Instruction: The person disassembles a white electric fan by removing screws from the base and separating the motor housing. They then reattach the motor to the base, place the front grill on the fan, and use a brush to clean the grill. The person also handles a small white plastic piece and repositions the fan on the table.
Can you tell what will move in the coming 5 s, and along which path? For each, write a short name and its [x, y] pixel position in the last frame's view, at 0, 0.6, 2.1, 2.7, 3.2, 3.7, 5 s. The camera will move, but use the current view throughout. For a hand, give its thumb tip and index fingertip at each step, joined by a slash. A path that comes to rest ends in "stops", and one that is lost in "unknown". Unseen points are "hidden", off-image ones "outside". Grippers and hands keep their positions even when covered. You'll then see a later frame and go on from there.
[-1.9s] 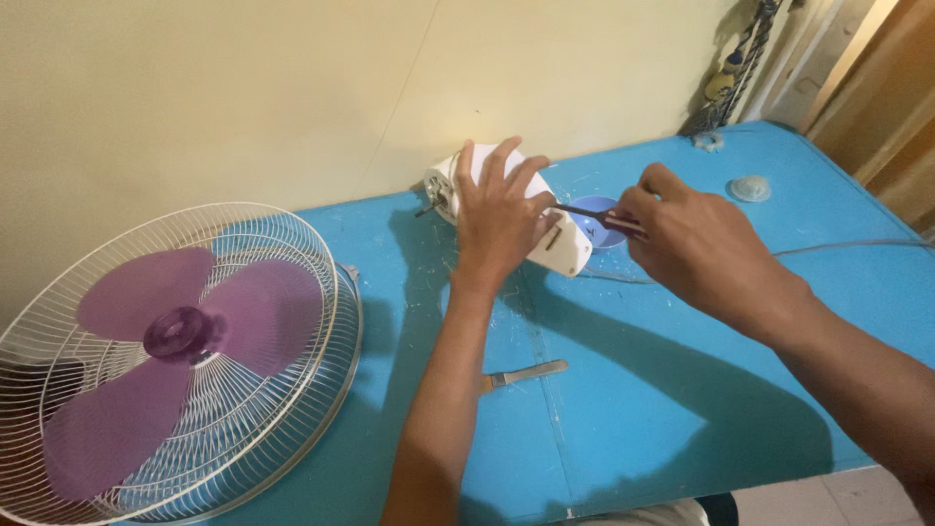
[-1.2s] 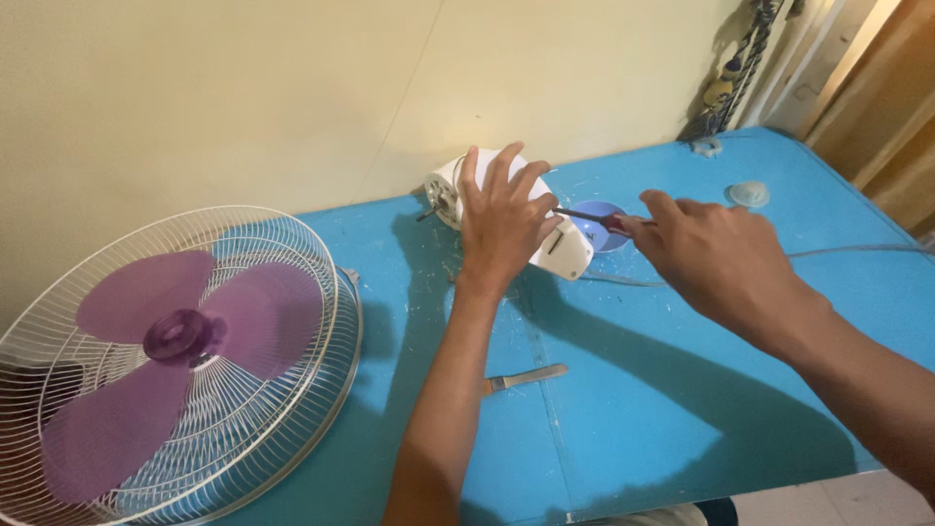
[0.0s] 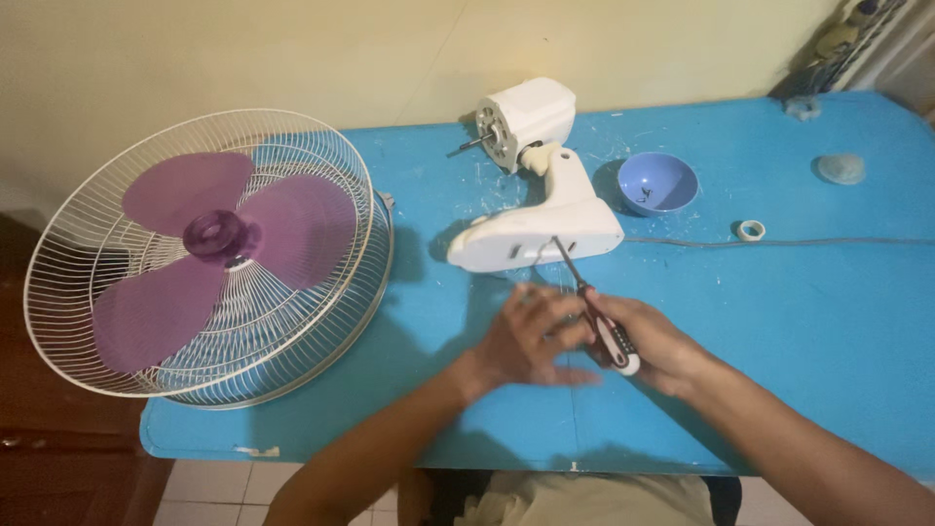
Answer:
screwdriver with red, black and white handle: [595, 308] [572, 305] [556, 306] [567, 304] [567, 305] [564, 298] [574, 313]
left hand: [605, 373]/[588, 325] [579, 347]/[589, 340] [582, 384]/[576, 350] [581, 384]/[603, 348] [584, 382]/[592, 348] [587, 365]/[584, 340] [587, 355]/[601, 358]
right hand: [591, 287]/[575, 315] [579, 302]/[556, 289] [554, 265]/[550, 275] [555, 267]/[554, 276] [554, 263]/[548, 274] [562, 259]/[545, 267] [623, 224]/[617, 216]

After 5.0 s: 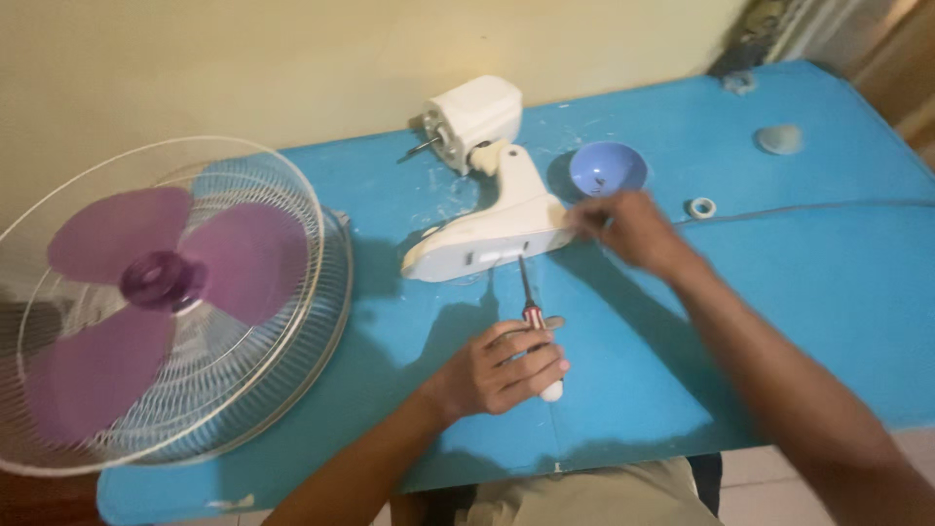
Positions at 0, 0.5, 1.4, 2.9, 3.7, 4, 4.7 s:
screwdriver with red, black and white handle: [535, 321] [537, 325] [536, 349] [531, 356] [528, 351] [528, 338] [517, 323]
left hand: [552, 362]/[564, 364] [555, 370]/[564, 361] [559, 386]/[576, 383] [558, 401]/[579, 397] [556, 399]/[576, 395] [555, 393]/[566, 388] [533, 380]/[550, 368]
right hand: [576, 224]/[571, 217] [610, 168]/[601, 178] [537, 269]/[531, 255] [505, 273]/[492, 265] [489, 271]/[494, 263] [497, 269]/[491, 263] [499, 283]/[499, 285]

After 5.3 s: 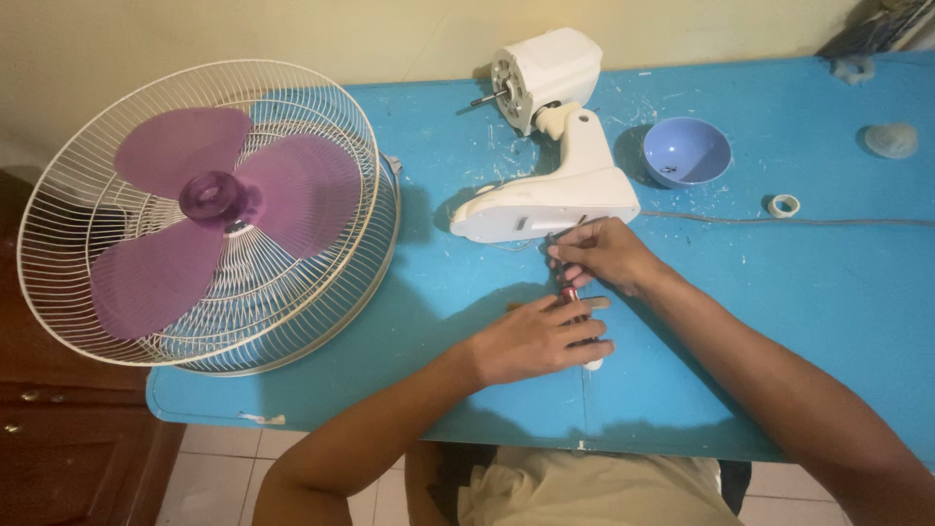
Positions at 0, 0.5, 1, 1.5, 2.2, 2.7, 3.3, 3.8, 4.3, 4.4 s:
small wooden-handled brush: [592, 304] [592, 304] [592, 304] [592, 304] [511, 312] [513, 311] [507, 311] [512, 307] [507, 310] [492, 315]
left hand: [576, 354]/[606, 347] [571, 354]/[618, 347] [580, 378]/[588, 354] [578, 384]/[589, 345] [590, 389]/[600, 348] [600, 380]/[608, 351] [589, 388]/[586, 357] [586, 390]/[587, 359] [591, 384]/[596, 356] [584, 394]/[588, 354]
right hand: [554, 251]/[552, 255] [551, 254]/[553, 253] [552, 257]/[552, 255] [548, 257]/[556, 267] [550, 258]/[564, 274] [551, 266]/[574, 265] [548, 263]/[568, 268] [566, 247]/[576, 259] [581, 225]/[579, 195] [582, 227]/[579, 197]

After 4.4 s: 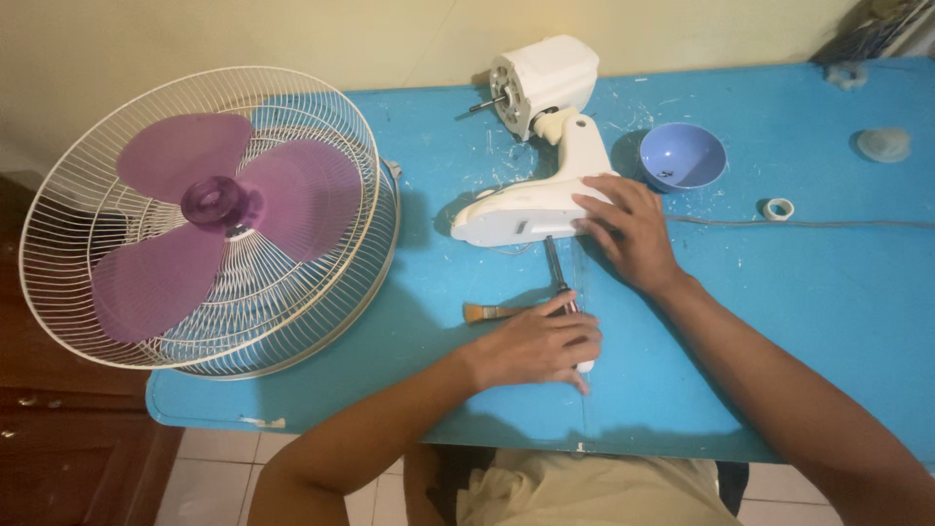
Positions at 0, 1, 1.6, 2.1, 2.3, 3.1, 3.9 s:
left hand: [584, 394]/[587, 354] [584, 380]/[583, 357] [588, 387]/[587, 357] [573, 390]/[574, 350] [581, 381]/[578, 353] [567, 344]/[583, 337] [569, 354]/[597, 346]
right hand: [581, 228]/[578, 199] [584, 226]/[578, 196] [585, 226]/[578, 197] [582, 254]/[570, 230] [576, 300]/[551, 288] [570, 286]/[555, 268] [563, 282]/[553, 268]

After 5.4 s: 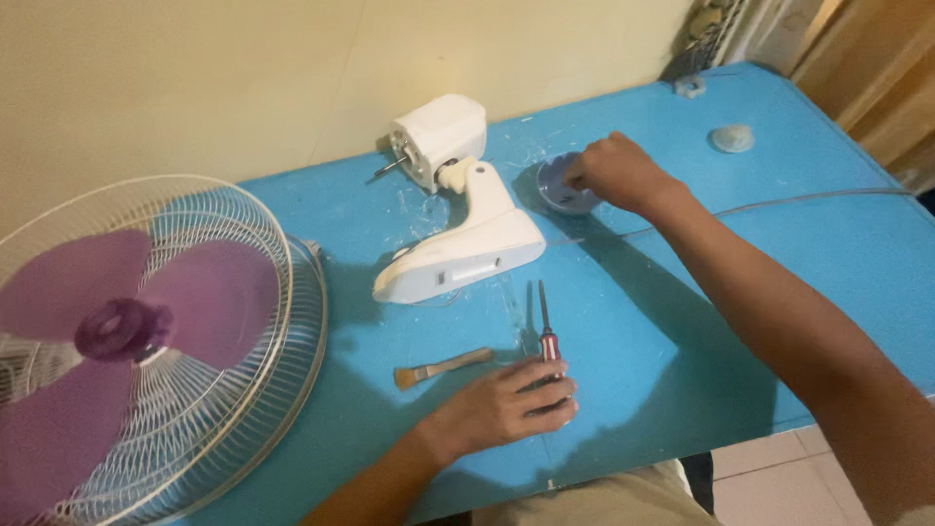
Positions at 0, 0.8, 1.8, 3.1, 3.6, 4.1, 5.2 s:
screwdriver with red, black and white handle: [549, 346] [553, 339] [561, 346] [571, 352] [564, 335] [572, 328] [573, 324]
left hand: [546, 413]/[568, 404] [536, 372]/[545, 343] [584, 437]/[609, 404] [583, 425]/[595, 402] [572, 393]/[592, 384] [585, 396]/[601, 380] [592, 393]/[611, 372]
right hand: [583, 185]/[583, 187] [564, 234]/[560, 221] [548, 261]/[547, 250] [559, 283]/[562, 286] [550, 274]/[542, 269] [555, 287]/[561, 282] [553, 283]/[557, 282]

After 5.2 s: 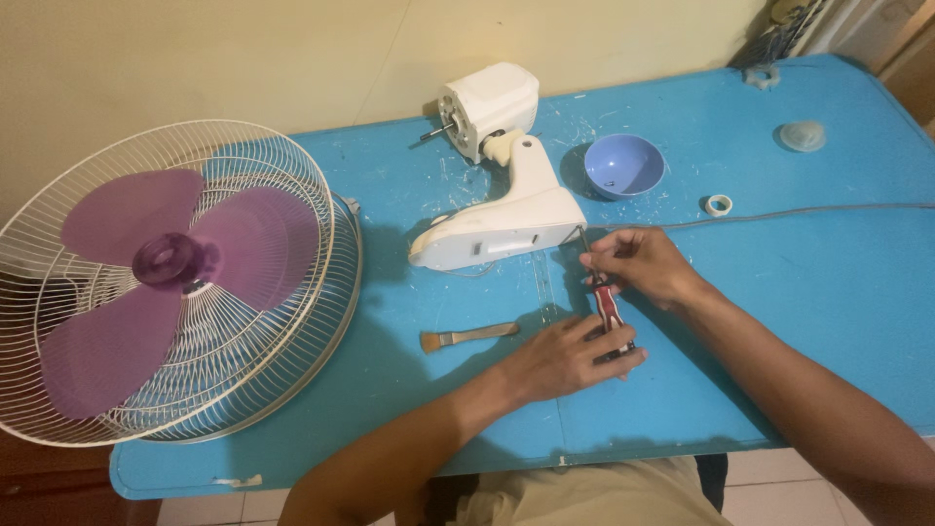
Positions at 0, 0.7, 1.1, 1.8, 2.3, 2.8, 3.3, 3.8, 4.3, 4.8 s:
screwdriver with red, black and white handle: [606, 302] [613, 296] [609, 289] [618, 291] stops
left hand: [618, 372]/[642, 354] [638, 368]/[645, 344] [642, 369]/[639, 334] [655, 361]/[643, 327] [644, 347]/[658, 332] [648, 353]/[659, 338] [654, 358]/[671, 336] [648, 340]/[652, 335] [644, 341]/[653, 335] [642, 344]/[671, 333]

